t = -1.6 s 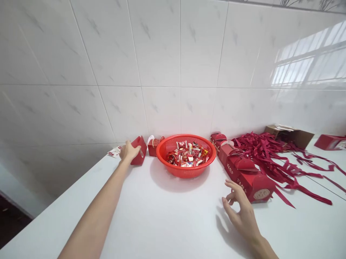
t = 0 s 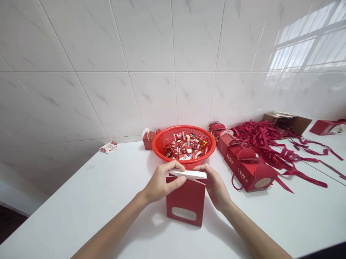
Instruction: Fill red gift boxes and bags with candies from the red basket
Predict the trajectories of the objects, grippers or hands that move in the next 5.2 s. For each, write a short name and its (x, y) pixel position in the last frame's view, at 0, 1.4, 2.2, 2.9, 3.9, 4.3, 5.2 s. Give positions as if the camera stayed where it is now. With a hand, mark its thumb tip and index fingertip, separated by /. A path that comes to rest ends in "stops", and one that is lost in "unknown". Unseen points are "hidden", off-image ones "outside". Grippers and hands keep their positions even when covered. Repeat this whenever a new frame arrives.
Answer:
handful of wrapped candies: hidden hidden (185, 138) (188, 133) (197, 137) stops
left hand: (185, 177)/(183, 175) (186, 161)/(189, 161) (189, 139)/(188, 142) (188, 137)/(186, 129) unknown
right hand: (204, 164)/(194, 171) (207, 162)/(202, 174) (209, 154)/(206, 159) (188, 139)/(190, 137) (198, 136)/(199, 133) (197, 137)/(197, 135) (197, 138)/(197, 136)

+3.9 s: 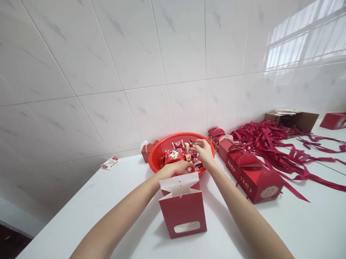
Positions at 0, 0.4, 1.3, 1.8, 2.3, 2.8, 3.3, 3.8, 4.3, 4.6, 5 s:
right hand: (194, 144)/(196, 141) (193, 146)/(194, 143) (193, 147)/(193, 145) (193, 148)/(191, 147) (190, 149)/(190, 146) (192, 145)/(196, 145) (190, 145)/(194, 146) (192, 143)/(197, 144) stops

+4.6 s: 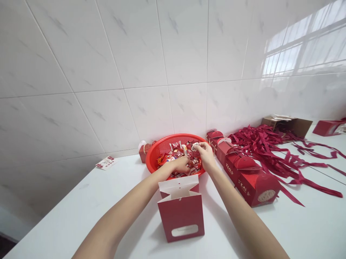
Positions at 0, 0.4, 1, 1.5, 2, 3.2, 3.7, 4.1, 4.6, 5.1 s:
red gift bag with window: (182, 212) (182, 212) (182, 212) (182, 212) (182, 212) (184, 210) (187, 207) (186, 204) (184, 195) (184, 193)
handful of wrapped candies: (195, 147) (196, 146) (202, 144) (199, 145) (196, 147) (183, 163) (183, 198) (185, 227) (183, 213) (185, 208)
left hand: (187, 172)/(193, 173) (184, 165)/(190, 168) (169, 179)/(171, 178) (182, 161)/(182, 158) (181, 153)/(180, 149) (169, 191)/(174, 194) (174, 202)/(176, 183) (173, 193)/(176, 185) (168, 182)/(173, 177) (172, 182)/(174, 181)
right hand: (194, 145)/(198, 146) (195, 144)/(198, 145) (201, 141)/(204, 143) (198, 142)/(202, 143) (193, 144)/(197, 143) (181, 166)/(175, 157) (179, 175)/(175, 182) (182, 172)/(180, 167) (186, 176)/(182, 171) (190, 175)/(191, 181)

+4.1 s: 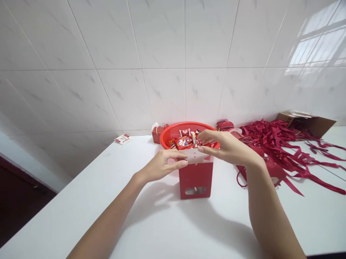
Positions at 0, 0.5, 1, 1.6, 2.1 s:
red gift bag with window: (196, 176) (193, 170) (193, 169) (251, 126) (268, 146)
handful of wrapped candies: (196, 191) (193, 182) (194, 180) (236, 139) hidden
left hand: (187, 164)/(189, 160) (182, 157)/(186, 154) (185, 158)/(186, 157) (188, 173)/(189, 163) (192, 182)/(195, 184)
right hand: (198, 148)/(195, 144) (199, 153)/(195, 149) (201, 154)/(202, 159) (287, 125)/(279, 123) (277, 142)/(276, 144)

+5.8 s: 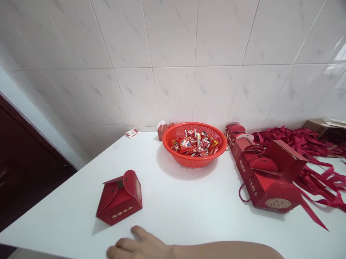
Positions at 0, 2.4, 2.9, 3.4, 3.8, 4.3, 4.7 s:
red gift box with rounded flaps: (120, 199) (148, 195) (142, 197) (168, 177) (189, 180) (199, 182) (200, 192)
plain red gift bag: hidden hidden hidden (122, 173) (139, 159) stops

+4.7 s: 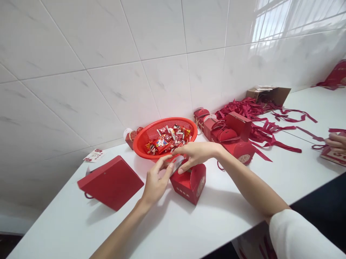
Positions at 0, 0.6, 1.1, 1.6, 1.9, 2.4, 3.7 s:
red gift box with rounded flaps: (189, 181) (183, 190) (165, 199) (153, 204) (163, 194) (161, 194) (168, 181)
left hand: (173, 164)/(172, 157) (174, 167)/(173, 171) (163, 186)/(168, 174) (158, 183)/(170, 170) (153, 169)/(162, 165) (152, 176)/(166, 168) (159, 196)/(155, 165)
right hand: (178, 173)/(174, 162) (192, 165)/(186, 166) (183, 178)/(183, 178) (180, 180)/(176, 173) (172, 192)/(171, 184) (170, 190)/(163, 178) (179, 179)/(178, 162)

